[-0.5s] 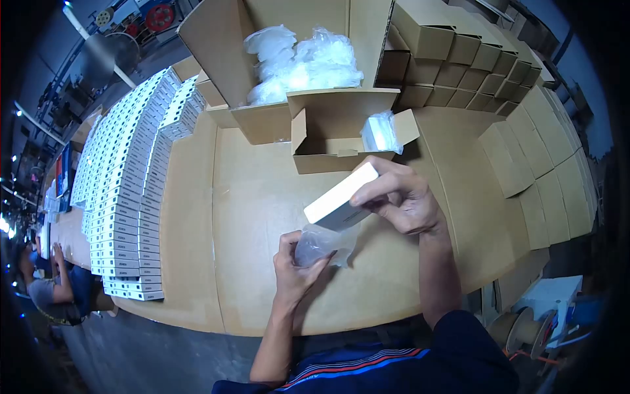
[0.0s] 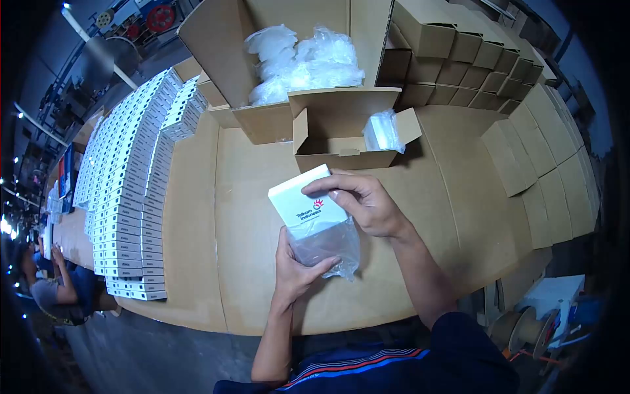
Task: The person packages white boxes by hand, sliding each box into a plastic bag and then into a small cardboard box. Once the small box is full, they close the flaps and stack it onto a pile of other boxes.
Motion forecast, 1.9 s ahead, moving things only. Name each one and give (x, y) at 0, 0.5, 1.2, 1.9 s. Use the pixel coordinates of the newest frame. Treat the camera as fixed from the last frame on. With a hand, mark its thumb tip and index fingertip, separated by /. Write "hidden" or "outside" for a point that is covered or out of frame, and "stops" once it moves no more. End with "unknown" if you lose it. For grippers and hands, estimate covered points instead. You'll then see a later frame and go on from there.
white box with red logo: (309, 204) (320, 214) (318, 227) (336, 265)
clear plastic bag: (326, 248) (323, 247) (319, 243) (336, 265)
left hand: (340, 258)/(310, 222) (326, 249)/(304, 223) (285, 236)/(299, 227) (321, 256)/(321, 242)
right hand: (328, 197)/(307, 190) (329, 198)/(334, 181) (350, 231)/(347, 224) (357, 262)/(355, 248)

